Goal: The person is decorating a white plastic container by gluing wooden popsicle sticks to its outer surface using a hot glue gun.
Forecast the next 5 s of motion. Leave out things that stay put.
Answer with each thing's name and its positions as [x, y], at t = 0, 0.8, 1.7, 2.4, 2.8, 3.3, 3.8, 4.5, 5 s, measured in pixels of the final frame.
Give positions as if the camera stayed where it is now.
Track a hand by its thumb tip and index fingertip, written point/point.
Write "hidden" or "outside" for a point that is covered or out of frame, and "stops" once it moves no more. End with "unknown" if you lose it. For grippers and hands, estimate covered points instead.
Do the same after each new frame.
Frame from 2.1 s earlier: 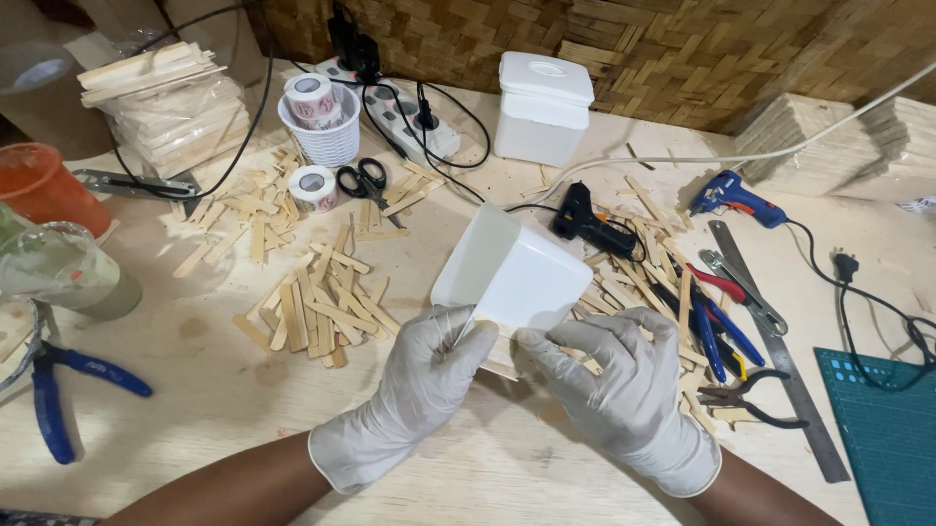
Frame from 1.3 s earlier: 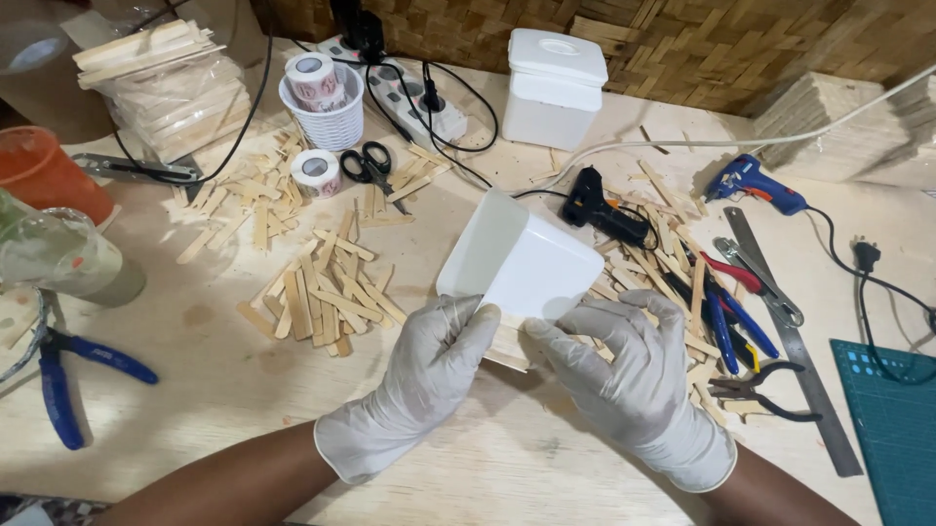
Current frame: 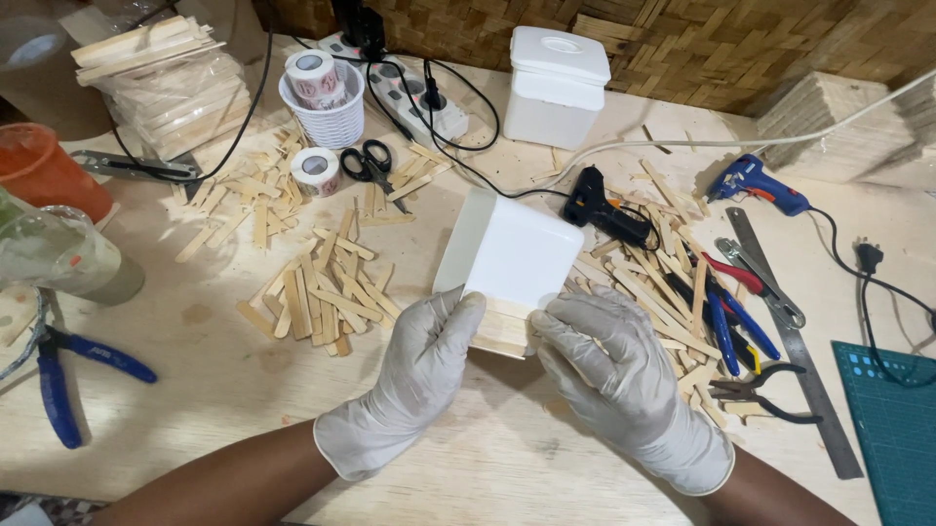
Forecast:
open white plastic container: [506, 266] [513, 267] [522, 275] [491, 248] [503, 240] stops
left hand: [478, 300]/[510, 285] [484, 304]/[469, 341] [490, 311]/[507, 335] [502, 337]/[492, 313] [483, 316]/[516, 285] [551, 421]/[557, 398] [560, 439]/[581, 403] [559, 432]/[577, 391] [560, 425]/[580, 385]
right hand: [535, 335]/[541, 315] [532, 318]/[534, 308] [543, 347]/[560, 346] [525, 343]/[526, 330] [508, 361]/[517, 352] [562, 339]/[620, 354] [672, 296]/[668, 292] [657, 306]/[662, 302] [626, 316]/[633, 294]

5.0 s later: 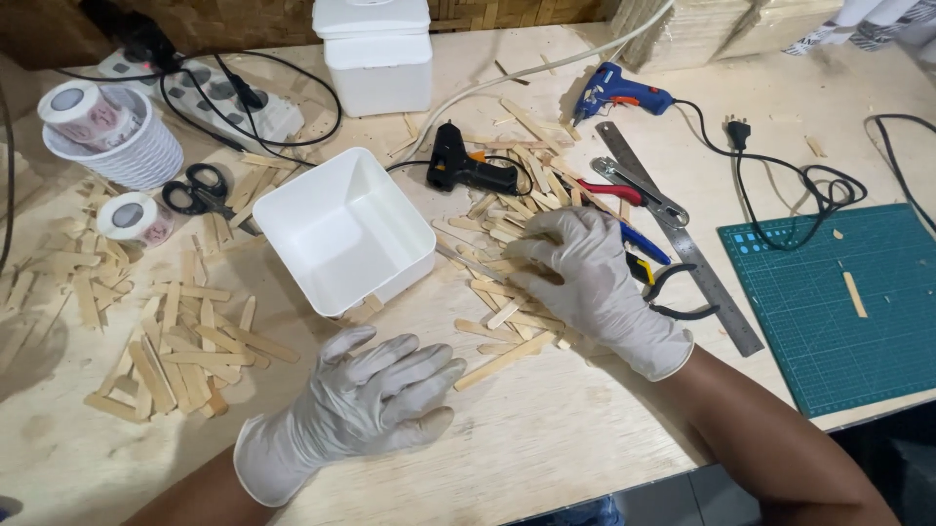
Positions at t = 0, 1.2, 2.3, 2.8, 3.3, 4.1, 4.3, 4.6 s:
open white plastic container: [345, 235] [345, 235] [397, 319] [396, 321] [392, 319] [403, 302] [372, 274] [361, 259]
black hot glue gun: [464, 165] [464, 165] [389, 61] outside outside hidden hidden hidden
left hand: [456, 410]/[456, 368] [450, 401]/[450, 365] [403, 412]/[405, 400] [453, 424]/[433, 380] [453, 409]/[439, 366] [429, 389]/[436, 362] [414, 351]/[418, 323] [409, 330]/[414, 310]
right hand: [509, 273]/[509, 248] [524, 265]/[525, 264] [423, 76]/[421, 58] outside outside [615, 138]/[655, 92] [681, 135]/[699, 103] [665, 166]/[693, 123]

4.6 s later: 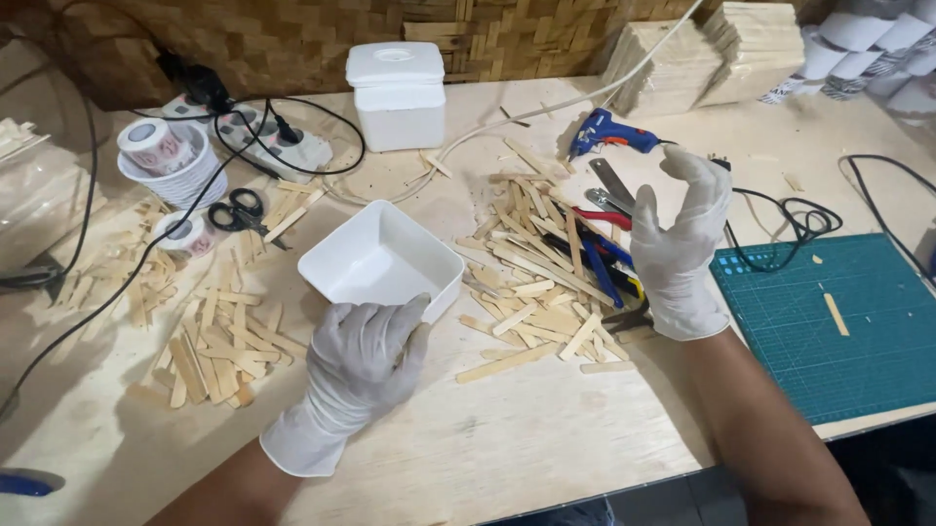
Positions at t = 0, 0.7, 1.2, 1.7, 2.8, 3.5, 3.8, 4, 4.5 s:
open white plastic container: [382, 266] [381, 271] [379, 277] [383, 273] [358, 260] [361, 262] [343, 278] [340, 295] [380, 302]
short wooden popsicle stick piece: hidden hidden [560, 241] [578, 211] [538, 247] [529, 259] [514, 275] [479, 323] hidden
left hand: [421, 324]/[426, 307] [398, 354]/[406, 332] [385, 344]/[376, 301] [414, 340]/[386, 314] [387, 324]/[372, 299] [405, 327]/[396, 293] [400, 325]/[393, 304] [400, 335]/[394, 322] [429, 361]/[424, 339]
right hand: [645, 191]/[664, 153] [532, 293]/[535, 274] [553, 243]/[553, 235] [590, 220]/[583, 208] [538, 261]/[535, 244] [527, 269]/[525, 256] [516, 292]/[516, 269] [490, 324]/[488, 314] [487, 291]/[487, 286]

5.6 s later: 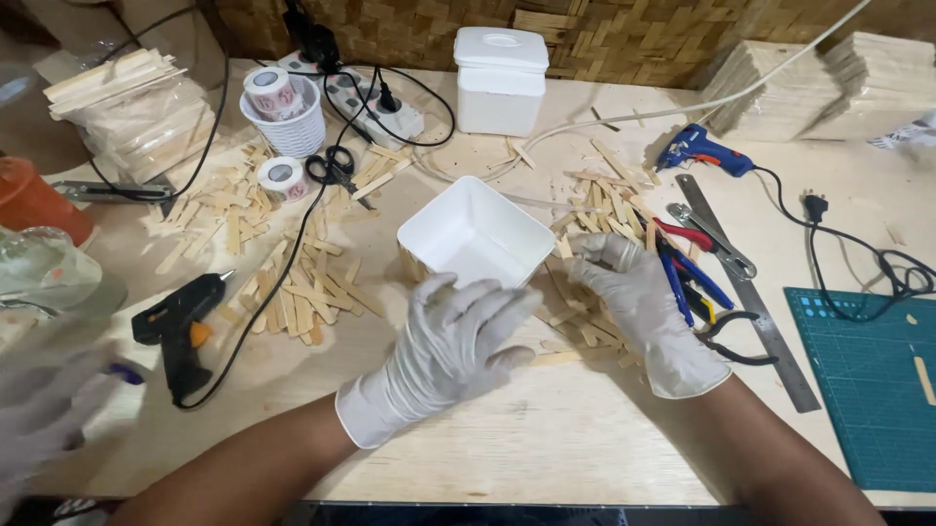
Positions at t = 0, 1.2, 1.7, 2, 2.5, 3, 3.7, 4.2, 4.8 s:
black hot glue gun: [180, 324] [180, 324] [180, 324] [180, 324] [180, 311] [187, 309] [393, 212] [422, 227] [416, 232]
short wooden popsicle stick piece: [565, 248] [519, 326] [491, 349] [298, 365] [18, 495] [83, 473] [245, 180] [321, 213] [325, 221]
left hand: [533, 357]/[533, 303] [514, 331]/[496, 327] [487, 368]/[480, 354] [294, 367]/[312, 349] [26, 506]/[12, 489] [81, 484]/[61, 482] [245, 206]/[241, 180] [315, 238]/[311, 224] [317, 254]/[308, 236]
right hand: [557, 267]/[564, 251] [516, 345]/[531, 317] [495, 368]/[503, 349] [413, 405]/[413, 382] [119, 417]/[178, 350] [205, 333]/[196, 304] [364, 260]/[379, 250] [394, 255]/[404, 256] [391, 263]/[408, 273]

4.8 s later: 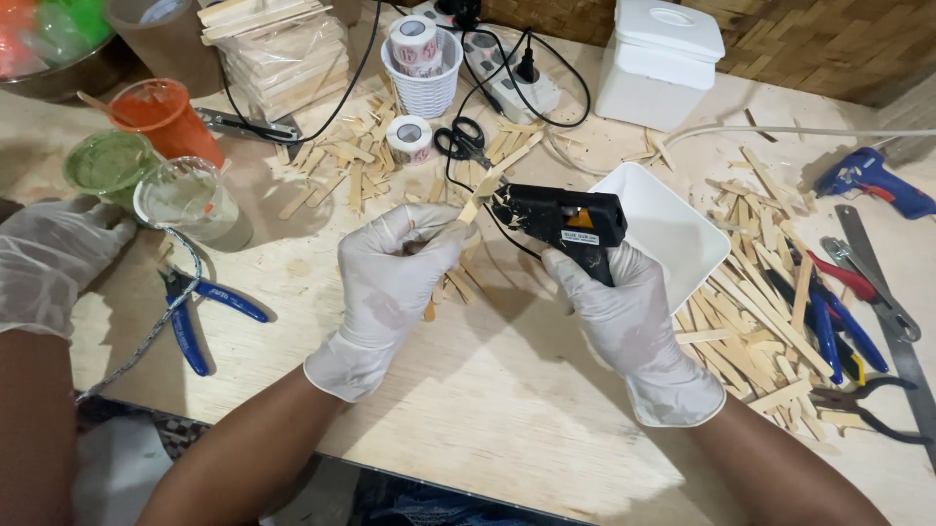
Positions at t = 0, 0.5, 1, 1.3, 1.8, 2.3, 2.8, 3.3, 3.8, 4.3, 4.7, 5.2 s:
black hot glue gun: [567, 222] [568, 224] [570, 221] [563, 234] [552, 244] [572, 224] [476, 268] [477, 265] [499, 264] stops
short wooden popsicle stick piece: [480, 196] [477, 197] [481, 199] [477, 202] [464, 192] [460, 185] [415, 157] [467, 187] [572, 267] [674, 333] [808, 318] [921, 247]
left hand: [465, 230]/[459, 209] [467, 227]/[459, 211] [477, 235]/[466, 215] [471, 234]/[460, 211] [455, 224]/[447, 204] [451, 220]/[441, 197] [404, 179]/[387, 163] [468, 215]/[450, 191] [562, 299]/[546, 271] [651, 363]/[638, 330] [672, 319]/[674, 310] [677, 282]/[673, 211]
right hand: [538, 252]/[556, 267] [536, 253]/[554, 272] [535, 251]/[552, 256] [531, 254]/[545, 224] [525, 269]/[546, 245] [537, 256]/[548, 288] [494, 301]/[498, 250] [484, 287]/[492, 236] [551, 292]/[569, 281] [636, 359]/[655, 338] [763, 337]/[772, 314] [889, 264]/[918, 254]

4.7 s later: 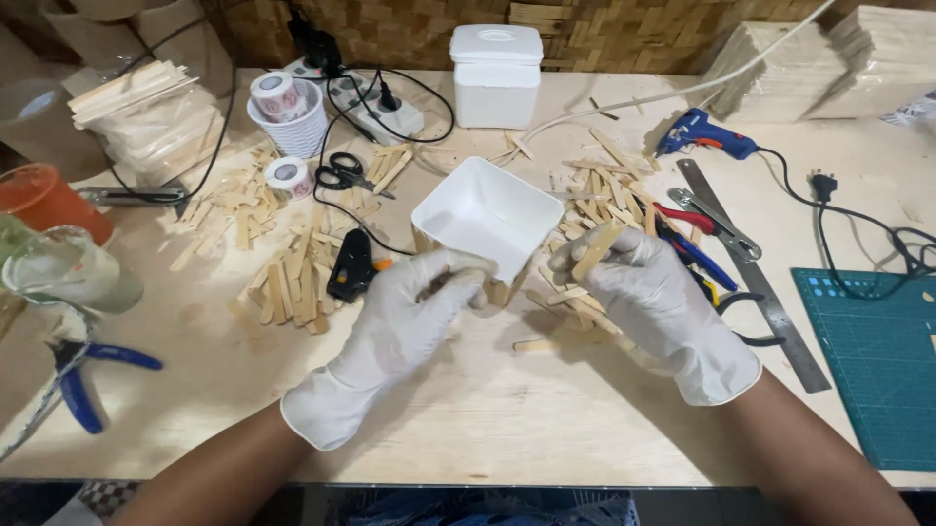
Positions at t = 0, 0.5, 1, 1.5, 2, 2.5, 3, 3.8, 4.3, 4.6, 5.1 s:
open white plastic container: [487, 225] [487, 225] [495, 219] [536, 233] [539, 237] [540, 237] stops
short wooden popsicle stick piece: [595, 251] [684, 177] [629, 219] [572, 262] [555, 272] [554, 275] [560, 279] [556, 278] [555, 272] [554, 263] [547, 263]
left hand: [487, 276]/[490, 268] [489, 245]/[474, 188] [536, 283]/[515, 274] [564, 295]/[546, 264] [570, 300]/[555, 276] [572, 297]/[556, 274] [573, 300]/[557, 275] [578, 298]/[564, 273] [572, 292]/[564, 257] [549, 299]/[550, 263] [539, 292]/[546, 258]
right hand: [565, 275]/[572, 255] [668, 196]/[684, 184] [641, 220]/[656, 201] [574, 278]/[589, 255] [571, 287]/[571, 268] [568, 298]/[574, 271] [575, 298]/[576, 274] [565, 295]/[567, 273] [571, 278]/[563, 270] [582, 273]/[575, 261] [566, 274]/[564, 268]

